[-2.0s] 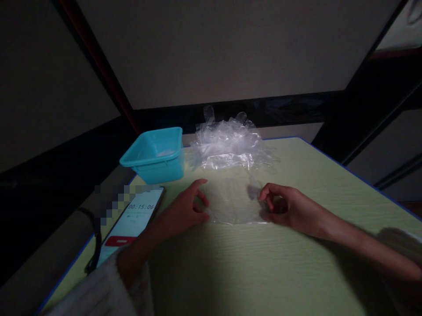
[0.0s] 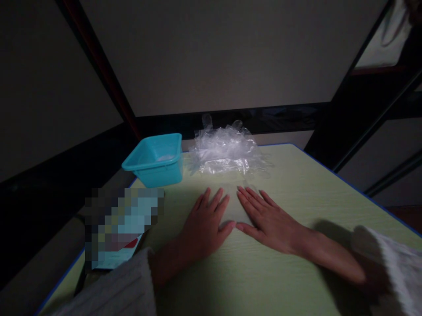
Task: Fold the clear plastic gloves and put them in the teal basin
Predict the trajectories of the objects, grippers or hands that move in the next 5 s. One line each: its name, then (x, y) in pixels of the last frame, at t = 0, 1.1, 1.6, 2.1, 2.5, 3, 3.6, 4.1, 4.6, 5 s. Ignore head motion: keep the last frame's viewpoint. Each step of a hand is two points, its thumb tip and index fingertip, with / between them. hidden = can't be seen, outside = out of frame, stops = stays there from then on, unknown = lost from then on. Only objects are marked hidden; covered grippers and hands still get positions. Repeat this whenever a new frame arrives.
left hand: (232, 224)/(228, 198) (227, 219)/(221, 193) (223, 210)/(222, 190) (243, 249)/(241, 213) (241, 247)/(239, 213) (209, 208)/(217, 200) (225, 234)/(230, 223) (229, 234)/(232, 222) (225, 238)/(228, 224) (222, 233)/(225, 223)
right hand: (236, 229)/(235, 195) (236, 221)/(233, 191) (240, 213)/(232, 188) (240, 224)/(233, 197) (255, 225)/(242, 197) (255, 220)/(241, 203) (266, 226)/(259, 231) (266, 224)/(259, 231) (261, 222)/(260, 230) (258, 213)/(255, 218)

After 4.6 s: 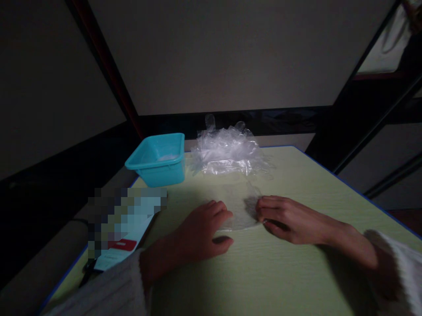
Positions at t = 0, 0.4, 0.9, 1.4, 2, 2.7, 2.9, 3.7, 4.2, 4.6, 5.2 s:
clear plastic glove: (235, 205) (235, 204) (238, 200) (244, 201) (250, 223) (240, 225) (239, 227) (239, 227) (239, 225) (237, 223) (235, 227)
left hand: (228, 238)/(232, 225) (226, 233)/(228, 224) (217, 211)/(222, 215) (217, 204)/(219, 214) (218, 206)/(221, 212) (211, 201)/(210, 212) (206, 198)/(207, 206) (203, 199)/(205, 198) (201, 198)/(204, 191) (203, 198)/(205, 191) (207, 200)/(208, 193)
right hand: (265, 223)/(264, 232) (263, 214)/(259, 219) (265, 197)/(261, 202) (271, 191)/(269, 197) (282, 192)/(283, 199) (255, 192)/(260, 198) (260, 192)/(262, 196) (259, 204)/(245, 200) (259, 201)/(248, 198) (258, 200)/(246, 195) (262, 205)/(249, 201)

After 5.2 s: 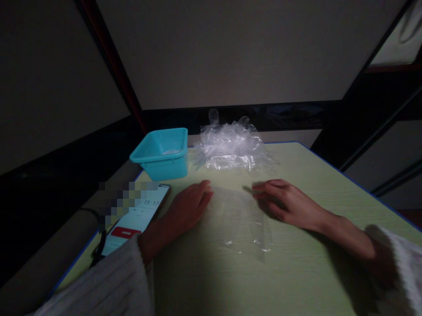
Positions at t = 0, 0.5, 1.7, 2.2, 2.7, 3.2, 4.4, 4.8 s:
clear plastic glove: (237, 220) (231, 229) (235, 215) (236, 215) (237, 214) (238, 213) (236, 211) (236, 210)
left hand: (210, 194)/(211, 188) (214, 197)/(216, 186) (212, 195)/(213, 184) (216, 200)/(221, 190) (216, 201)/(221, 192) (221, 208)/(229, 201) (237, 252)/(242, 239) (235, 247)/(238, 240)
right hand: (265, 200)/(252, 195) (273, 221)/(262, 232) (259, 235)/(243, 190) (255, 224)/(243, 186) (256, 227)/(243, 181) (266, 227)/(267, 225) (268, 231)/(268, 234) (270, 229)/(273, 236)

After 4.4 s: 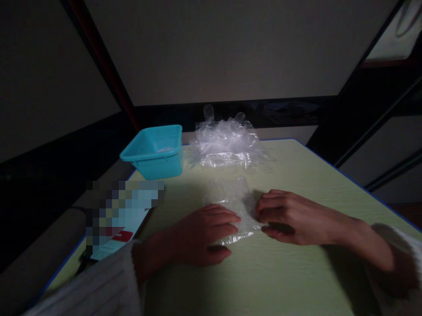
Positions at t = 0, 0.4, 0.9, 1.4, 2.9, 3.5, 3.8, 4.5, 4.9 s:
left hand: (232, 251)/(237, 237) (230, 246)/(233, 239) (228, 230)/(230, 237) (227, 225)/(233, 228) (229, 238)/(241, 232) (230, 237)/(233, 235) (230, 234)/(230, 238) (230, 240)/(233, 233) (229, 235)/(229, 231)
right hand: (264, 229)/(264, 231) (266, 226)/(269, 234) (266, 229)/(269, 235) (258, 227)/(262, 232) (261, 223)/(259, 222) (265, 228)/(270, 234) (265, 227)/(276, 238) (267, 222)/(269, 232) (268, 217)/(268, 225)

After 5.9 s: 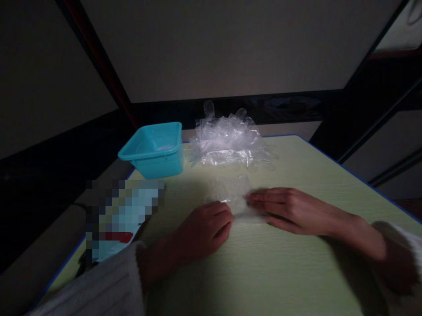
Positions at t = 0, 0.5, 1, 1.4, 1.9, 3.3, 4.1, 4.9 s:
clear plastic glove: (235, 202) (237, 209) (239, 226) (242, 232) (245, 238) (233, 214) (235, 211) (237, 211)
left hand: (229, 221)/(231, 232) (236, 237)/(236, 245) (219, 208)/(229, 205) (217, 207)/(229, 206) (220, 210)/(230, 214) (217, 202)/(214, 188) (215, 198)/(212, 186) (215, 199)/(213, 187)
right hand: (264, 220)/(248, 209) (263, 220)/(246, 217) (269, 226)/(253, 230) (275, 230)/(262, 237) (278, 229)/(270, 236) (250, 193)/(249, 184) (254, 192)/(250, 180) (256, 188)/(251, 186)

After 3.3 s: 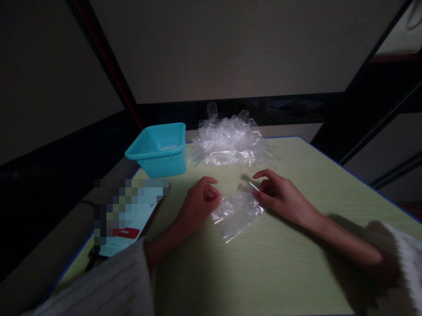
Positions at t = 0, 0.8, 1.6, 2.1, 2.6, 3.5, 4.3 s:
left hand: (221, 200)/(218, 186) (218, 196)/(216, 184) (218, 197)/(216, 185) (218, 196)/(215, 185) (218, 196)/(216, 186) (218, 196)/(216, 186) (210, 191)/(211, 184)
right hand: (253, 191)/(252, 183) (257, 191)/(253, 179) (258, 187)/(254, 185) (251, 186)/(250, 179) (250, 182)/(252, 171) (249, 184)/(248, 174) (250, 198)/(232, 185)

